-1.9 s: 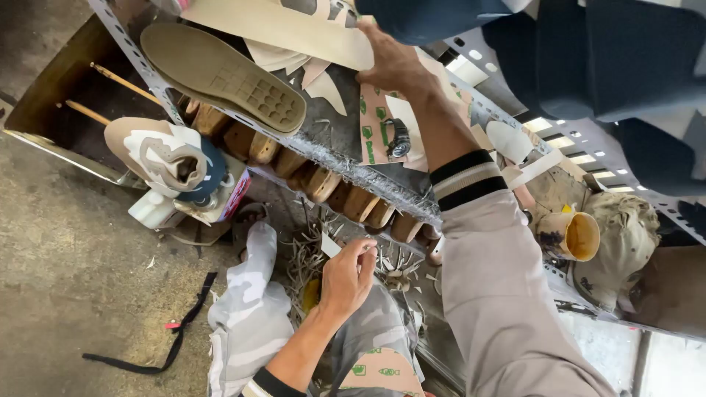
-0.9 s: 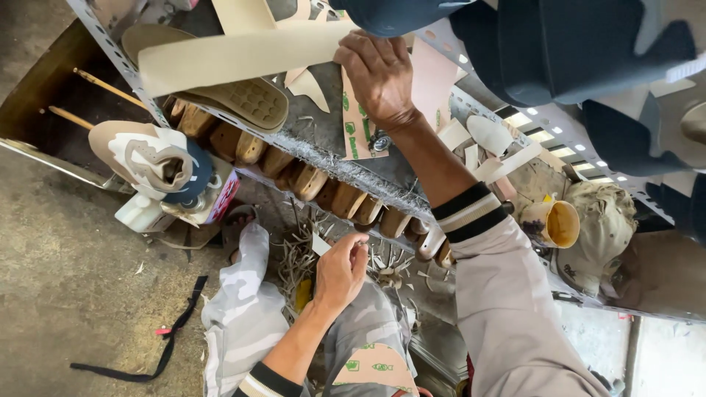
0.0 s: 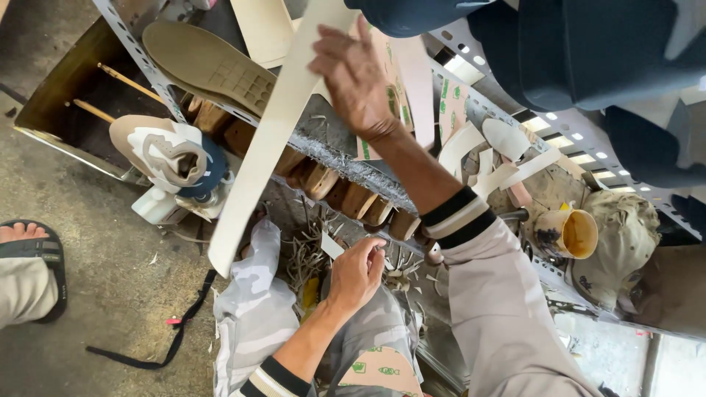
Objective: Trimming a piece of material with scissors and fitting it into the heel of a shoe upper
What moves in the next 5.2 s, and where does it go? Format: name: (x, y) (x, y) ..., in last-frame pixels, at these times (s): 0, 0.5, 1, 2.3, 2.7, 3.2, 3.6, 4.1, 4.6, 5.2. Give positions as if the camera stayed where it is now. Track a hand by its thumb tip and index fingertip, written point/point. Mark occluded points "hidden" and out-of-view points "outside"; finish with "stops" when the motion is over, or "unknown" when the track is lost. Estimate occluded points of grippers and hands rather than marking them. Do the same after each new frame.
long cream material strip: (276, 127) (85, 257) (224, 373) (257, 350) outside outside outside outside outside outside
pink template with green logos: (381, 369) (381, 369) (381, 369) outside outside outside outside outside outside outside
left hand: (382, 252)/(383, 244) (237, 363)/(267, 282) outside outside outside outside outside outside outside outside
right hand: (325, 50)/(309, 59) (250, 279)/(238, 253) outside outside outside outside outside outside outside outside

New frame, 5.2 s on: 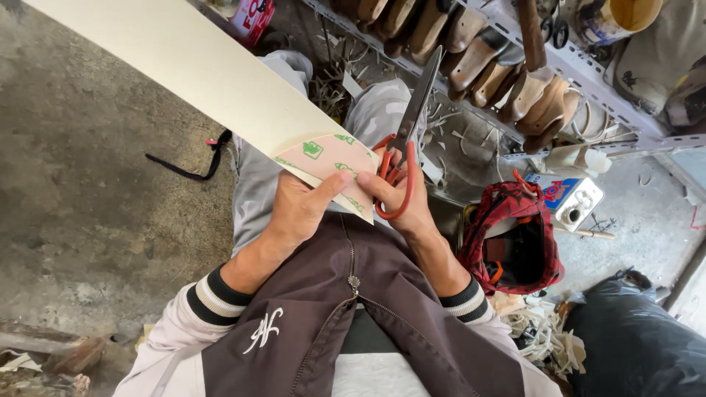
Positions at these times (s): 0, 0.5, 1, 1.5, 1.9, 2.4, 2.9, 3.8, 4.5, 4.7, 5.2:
long cream material strip: (199, 66) (121, 68) (149, 83) (153, 80) (176, 79) (166, 86) (164, 86) (183, 85) (200, 84) (202, 80) (231, 77)
pink template with green logos: (331, 162) (269, 100) (280, 110) (280, 109) (302, 125) (281, 112) (286, 112) (308, 125) (322, 137) (320, 137) (329, 142)
red-handled scissors: (403, 141) (365, 198) (365, 198) (367, 198) (371, 190) (367, 197) (370, 198) (377, 190) (383, 189) stops
left hand: (349, 172)/(346, 154) (288, 97)/(276, 76) (297, 111)/(286, 89) (301, 112)/(287, 90) (314, 121)/(303, 102) (310, 123)/(299, 101) (311, 123)/(298, 100) (328, 131)/(314, 103) (340, 146)/(332, 121) (338, 145)/(332, 125) (346, 154)/(345, 135)
right hand: (360, 175)/(372, 163) (351, 232)/(350, 213) (348, 231)/(351, 216) (352, 221)/(360, 225) (354, 221)/(352, 205) (353, 231)/(351, 211) (354, 229)/(352, 211) (358, 219)/(358, 210) (362, 220)/(361, 211) (365, 220)/(369, 220) (370, 216)/(379, 219)

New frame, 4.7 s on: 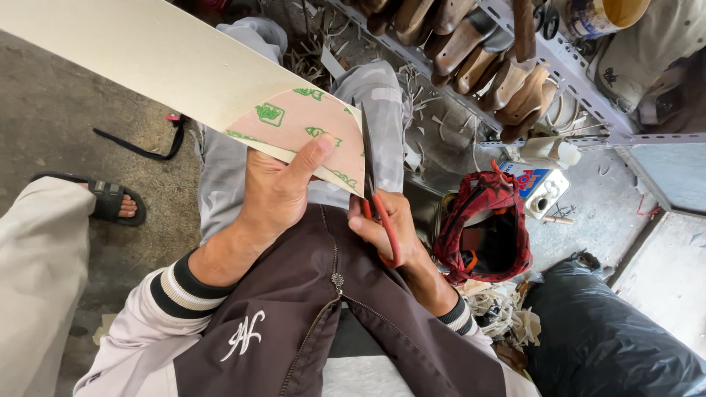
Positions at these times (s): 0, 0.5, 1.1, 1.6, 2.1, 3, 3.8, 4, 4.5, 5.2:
long cream material strip: (160, 57) (196, 56) (243, 59) (257, 54) (278, 56) (339, 78) (363, 108) (364, 112) (366, 119) (369, 128)
pink template with green logos: (303, 130) (312, 136) (326, 150) (322, 150) (321, 156) (342, 165) (339, 183) (337, 184) (335, 188) (331, 208)
red-handled scissors: (370, 187) (369, 183) (375, 181) (373, 185) (375, 185) (377, 197) (374, 205) (372, 206) (369, 206) (362, 210)
left hand: (323, 140)/(316, 117) (332, 150)/(331, 129) (345, 165)/(349, 152) (340, 167)/(344, 153) (336, 177)/(341, 163) (349, 190)/(358, 175) (340, 201)/(348, 189) (338, 206)/(347, 193) (336, 212)/(342, 202) (333, 229)/(341, 217)
right hand: (349, 219)/(352, 218) (354, 214)/(363, 216) (359, 215)/(365, 213) (361, 222)/(358, 212) (363, 222)/(358, 212) (367, 231)/(362, 222) (366, 232)/(378, 238) (365, 231)/(380, 238) (363, 232)/(378, 237) (359, 236)/(371, 240)

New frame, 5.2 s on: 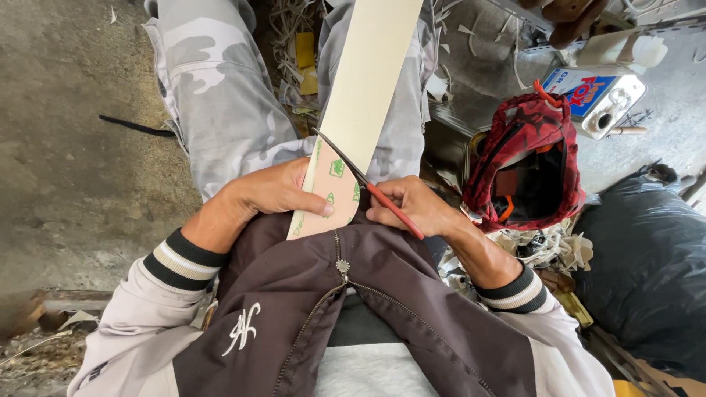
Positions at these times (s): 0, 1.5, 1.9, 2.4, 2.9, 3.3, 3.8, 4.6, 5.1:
long cream material strip: (370, 72) (441, 46) stops
pink template with green logos: (330, 190) (347, 165) (245, 68) (260, 73) (262, 68) (265, 68) (282, 78) (296, 92) (314, 101)
red-handled scissors: (367, 184) (448, 73) (378, 165) (371, 187) (374, 184) (378, 180) (381, 180) stops
cream half-moon piece: hidden (375, 172) (292, 66) (308, 63) (309, 61) (310, 60) (325, 64) (337, 74) hidden
left hand: (335, 214)/(343, 197) (347, 188)/(343, 166) (276, 103)/(259, 95) (288, 109)/(276, 83) (291, 101)/(277, 82) (294, 102)/(278, 79) (308, 113)/(296, 92) (320, 125)/(313, 104) (333, 139)/(326, 114)
right hand: (366, 214)/(381, 217) (395, 100)/(398, 84) (362, 203)/(367, 198) (354, 222)/(364, 216) (355, 220)/(368, 215) (363, 213)/(378, 217) (362, 210)/(375, 213) (364, 205)/(373, 210) (363, 199)/(377, 208)

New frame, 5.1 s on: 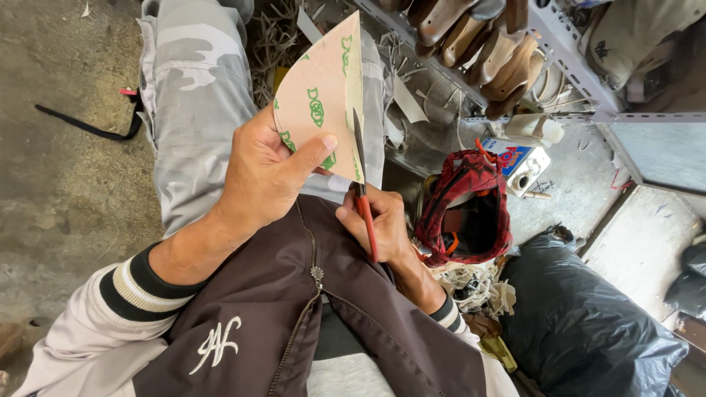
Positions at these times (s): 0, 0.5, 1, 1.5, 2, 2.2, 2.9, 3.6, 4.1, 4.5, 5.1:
pink template with green logos: (320, 107) (336, 122) (339, 124) (347, 131) (352, 139) (355, 145) (346, 133) outside outside stops
red-handled scissors: (361, 190) (368, 197) (369, 200) (373, 210) (374, 216) (375, 218) (399, 147) outside outside stops
cream half-moon piece: hidden hidden hidden hidden hidden hidden (347, 148) (254, 58) (296, 97) (316, 97) (334, 105)
left hand: (332, 141)/(327, 121) (342, 152)/(337, 143) (346, 154)/(341, 142) (354, 161)/(349, 148) (360, 166)/(355, 156) (365, 172)/(360, 161) (350, 162)/(340, 154) (160, 8)/(269, 42) (294, 100)/(279, 101) unknown
right hand: (340, 208)/(351, 219) (342, 204)/(349, 208) (341, 201)/(350, 209) (342, 189)/(358, 207) (353, 188)/(362, 204) (357, 183)/(363, 193) (380, 162)/(360, 159) outside (321, 100)/(319, 93) (336, 114)/(333, 104) (355, 115)/(351, 109)

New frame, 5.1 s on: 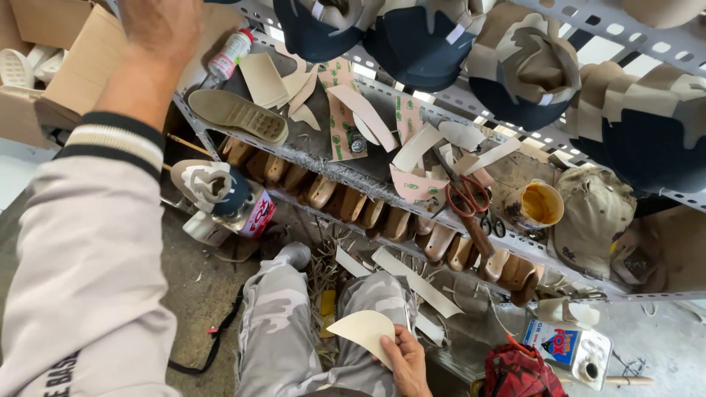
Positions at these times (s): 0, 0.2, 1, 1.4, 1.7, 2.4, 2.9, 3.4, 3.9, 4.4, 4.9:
cream half-moon piece: (365, 331) (367, 327) (372, 375) (365, 344) (360, 370) (371, 328) (369, 322) (371, 320) (378, 353) hidden hidden
beige, white and navy shoe upper: hidden (208, 76) (363, 377) (369, 373) (366, 365) (369, 363) (367, 353) (367, 347) (376, 372) outside outside
left hand: (190, 4)/outside (194, 135)/(169, 140) (330, 318)/(339, 324) (341, 316)/(344, 328) (344, 317)/(351, 323) (357, 350)/(358, 338) (354, 346)/(359, 320) (359, 327)/(362, 324) (359, 349)/(372, 342) outside outside
right hand: (382, 337)/(379, 331) (382, 331)/(377, 321) (395, 387)/(396, 381) (389, 349)/(391, 346) outside/(379, 396) (395, 331)/(397, 316) (392, 322)/(399, 312) (392, 322)/(399, 312) (392, 363)/(395, 352) outside outside

